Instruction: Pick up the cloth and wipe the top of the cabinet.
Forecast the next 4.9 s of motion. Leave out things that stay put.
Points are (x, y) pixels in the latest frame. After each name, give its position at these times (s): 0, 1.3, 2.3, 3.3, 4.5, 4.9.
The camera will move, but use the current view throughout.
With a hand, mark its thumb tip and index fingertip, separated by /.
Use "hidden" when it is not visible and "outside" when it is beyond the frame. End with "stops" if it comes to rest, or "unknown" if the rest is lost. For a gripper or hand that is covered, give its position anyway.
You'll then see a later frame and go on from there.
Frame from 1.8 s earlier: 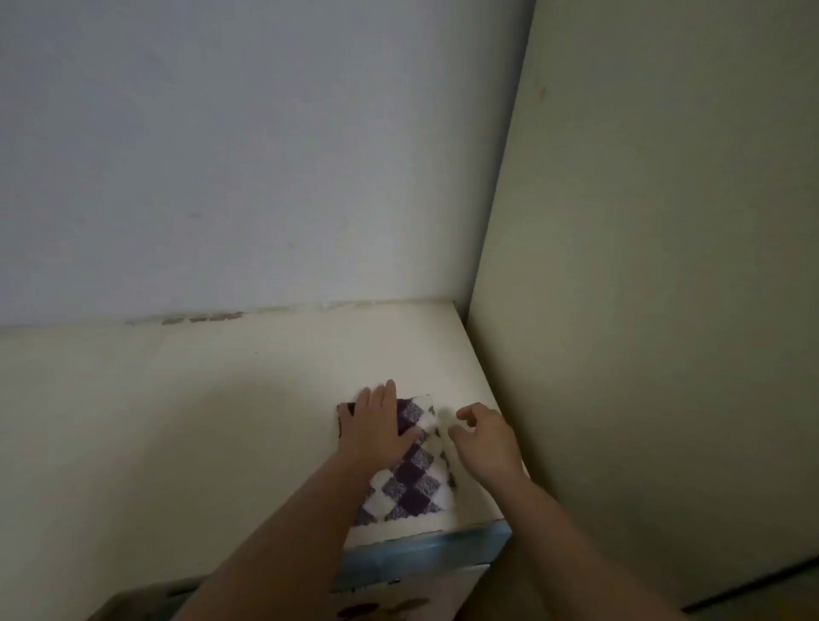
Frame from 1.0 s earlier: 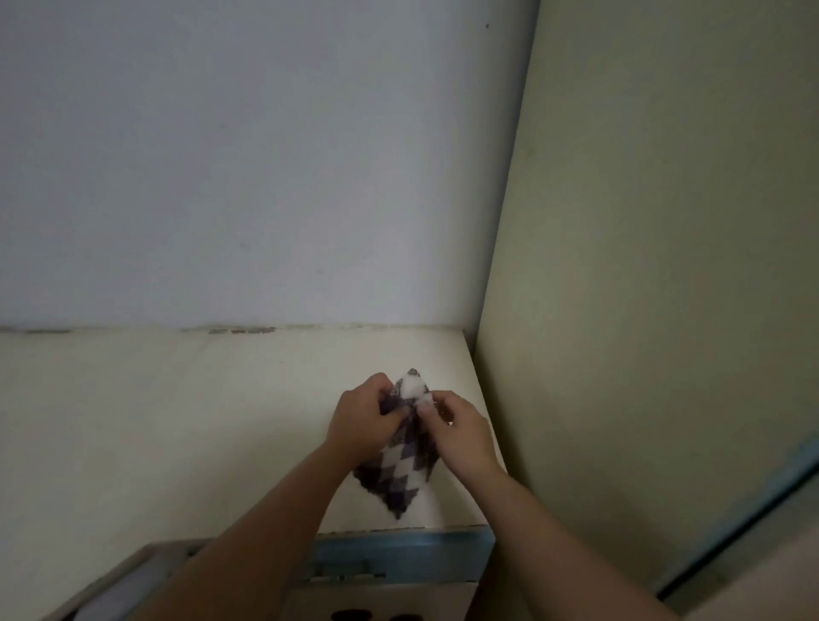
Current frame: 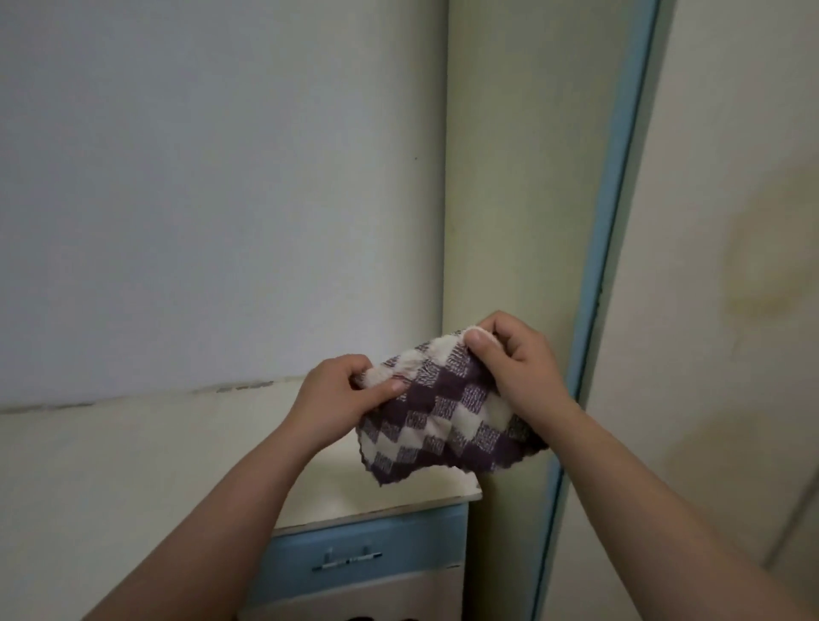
purple and white checkered cloth: (442, 407) (786, 303) (755, 295) outside outside outside
left hand: (402, 382)/(370, 397) (658, 285)/(682, 276) (748, 276)/(704, 226) outside outside outside
right hand: (464, 329)/(474, 352) outside (726, 295)/(751, 239) outside outside outside

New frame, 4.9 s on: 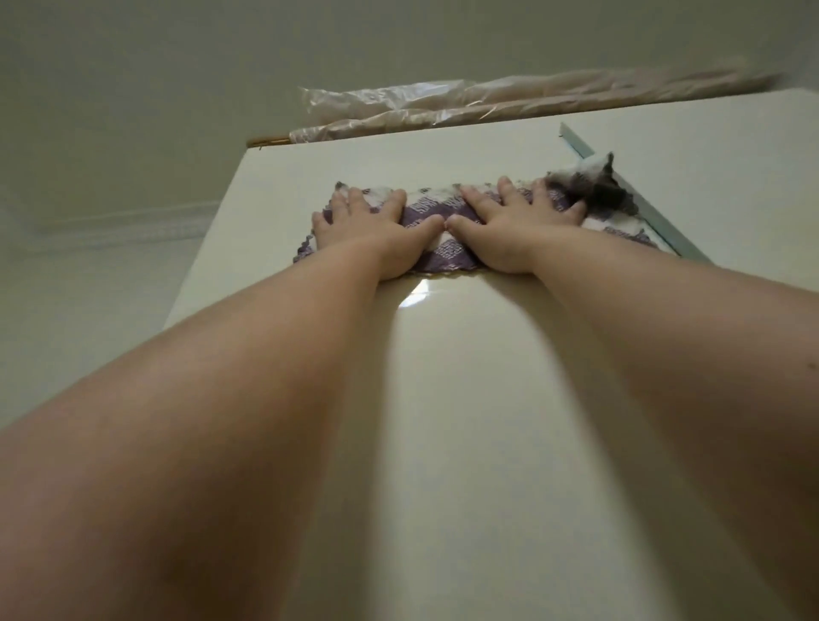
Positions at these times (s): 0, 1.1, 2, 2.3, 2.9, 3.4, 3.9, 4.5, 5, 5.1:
purple and white checkered cloth: (454, 228) (487, 255) (541, 461) (392, 462) outside outside outside hidden hidden hidden
left hand: (442, 217)/(403, 188) (483, 254)/(427, 212) (512, 466)/(427, 364) (354, 476)/(283, 375) outside/(203, 565) outside outside/(385, 507) unknown
right hand: (449, 213)/(464, 179) (494, 247)/(530, 205) (530, 453)/(589, 340) (382, 469)/(450, 340) outside/(449, 525) outside outside/(618, 500) unknown

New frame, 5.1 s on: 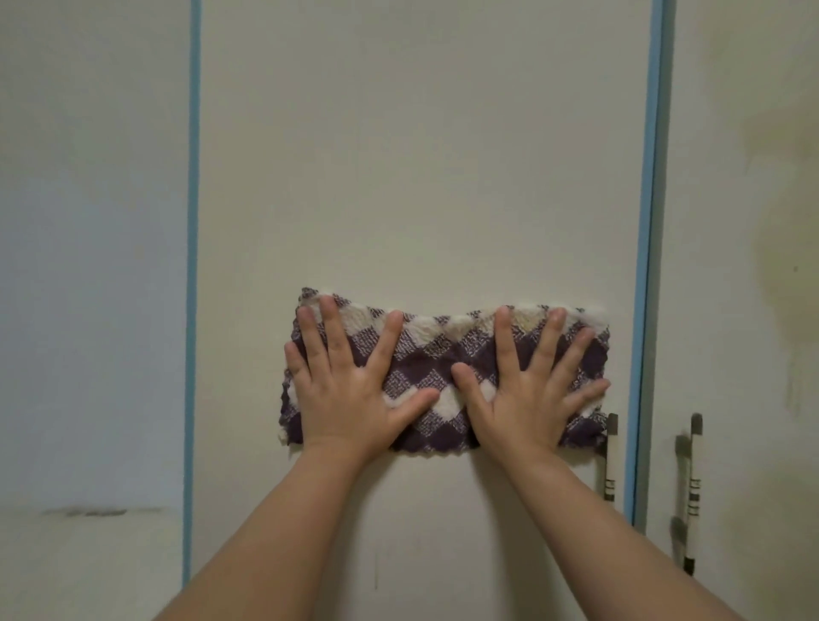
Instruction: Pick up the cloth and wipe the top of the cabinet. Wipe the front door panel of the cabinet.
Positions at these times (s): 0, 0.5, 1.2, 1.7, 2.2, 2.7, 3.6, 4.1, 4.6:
purple and white checkered cloth: (444, 378) (435, 438) outside (433, 505) (471, 618) (468, 619) outside outside outside
left hand: (436, 385)/(389, 307) (430, 440)/(383, 358) outside/(366, 553) (425, 496)/(361, 432) (476, 617)/(424, 535) (465, 609)/(405, 534) outside/(260, 579) outside outside
right hand: (459, 360)/(508, 304) (446, 431)/(492, 375) outside/(487, 561) (447, 484)/(487, 425) outside/(542, 556) (470, 605)/(504, 534) outside/(361, 555) outside/(225, 577) outside

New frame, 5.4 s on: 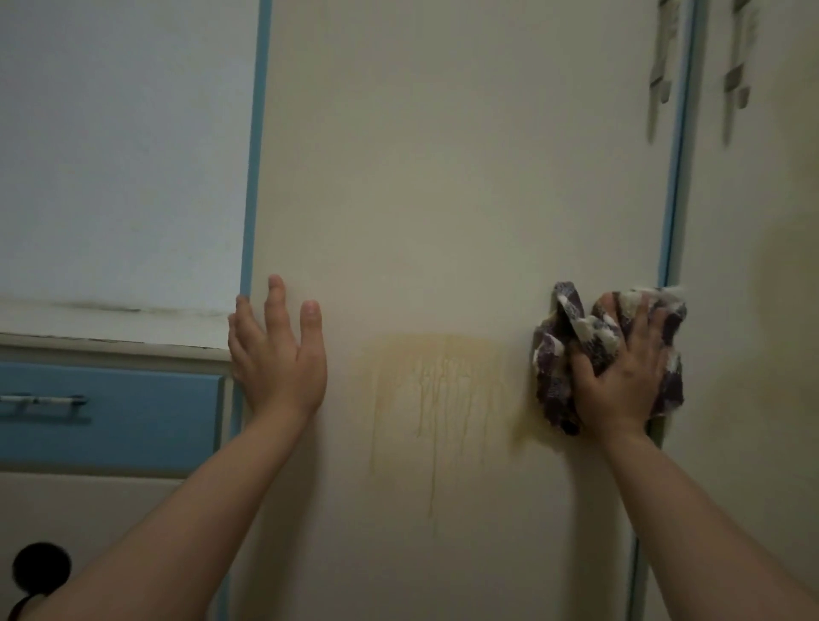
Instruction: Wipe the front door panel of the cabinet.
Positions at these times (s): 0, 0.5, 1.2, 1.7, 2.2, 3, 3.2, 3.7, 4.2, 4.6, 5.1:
purple and white checkered cloth: (608, 356) (430, 348) (283, 414) (463, 413) (591, 475) (346, 428) (310, 389) (274, 477) (314, 524) (466, 540) (581, 596)
left hand: (309, 304)/(272, 274) (273, 301)/(241, 262) (282, 388)/(238, 350) (335, 370)/(260, 344) (302, 368)/(261, 343) (247, 391)/(229, 354) (240, 391)/(216, 346) (271, 489)/(237, 425) (316, 529)/(276, 468) (318, 507)/(278, 462) (321, 507)/(283, 463)
right hand: (574, 340)/(627, 286) (383, 341)/(405, 283) (236, 446)/(226, 380) (440, 424)/(433, 358) (552, 457)/(586, 407) (304, 452)/(297, 380) (264, 413)/(245, 353) (236, 521)/(219, 448) (279, 569)/(262, 507) (434, 553)/(420, 494) (541, 594)/(565, 522)

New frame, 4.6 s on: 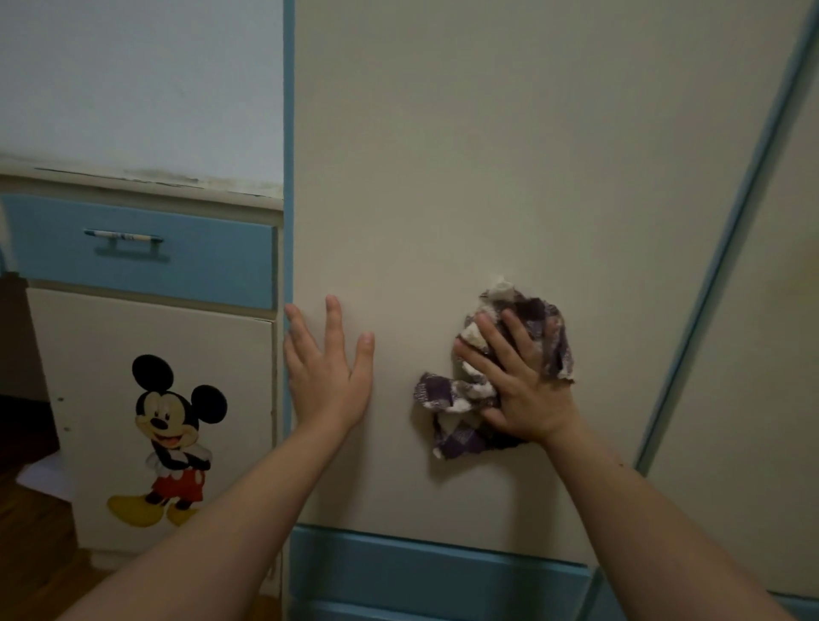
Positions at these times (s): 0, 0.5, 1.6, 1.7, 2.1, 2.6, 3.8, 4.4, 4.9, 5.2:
purple and white checkered cloth: (496, 374) (600, 431) (346, 435) (346, 452) (425, 452) (579, 492) (341, 516) (430, 405) (574, 447) (478, 316)
left hand: (364, 331)/(328, 292) (367, 331)/(332, 293) (337, 372)/(316, 332) (338, 387)/(317, 345) (359, 400)/(315, 358) (401, 414)/(315, 361) (320, 395)/(311, 363) (371, 378)/(339, 326) (408, 360)/(370, 314) (455, 279)/(413, 224)
right hand: (466, 382)/(457, 334) (561, 428)/(596, 373) (311, 468)/(303, 413) (322, 488)/(308, 437) (396, 469)/(388, 423) (530, 491)/(561, 436) (358, 532)/(332, 517) (394, 411)/(393, 366) (532, 411)/(600, 394) (406, 341)/(417, 281)

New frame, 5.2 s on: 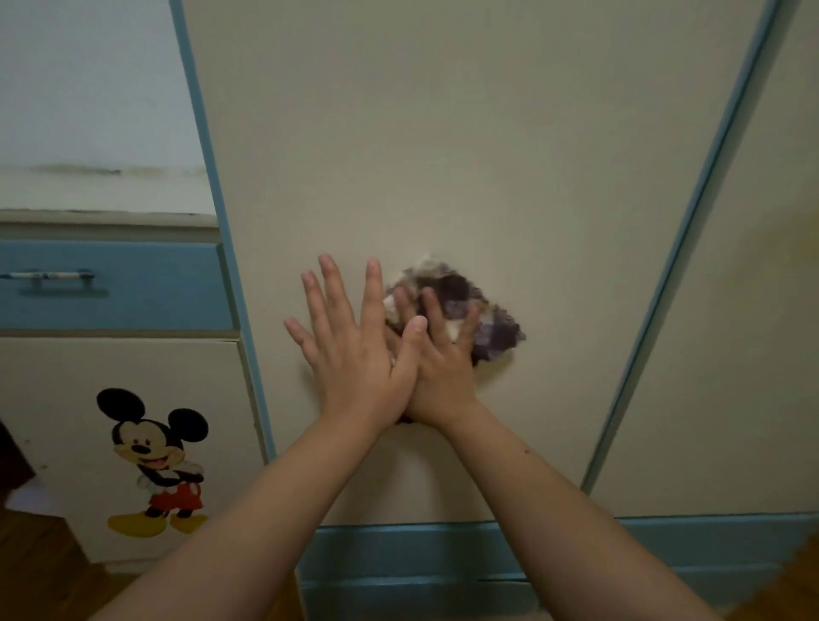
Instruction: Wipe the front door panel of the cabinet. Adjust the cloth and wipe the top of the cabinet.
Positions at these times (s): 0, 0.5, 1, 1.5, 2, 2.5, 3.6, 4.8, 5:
purple and white checkered cloth: (445, 327) (616, 154) outside outside hidden hidden outside outside outside
left hand: (416, 317)/(366, 254) (518, 66)/(466, 3) outside outside unknown
right hand: (377, 358)/(379, 299) (548, 171)/(595, 78) outside outside unknown

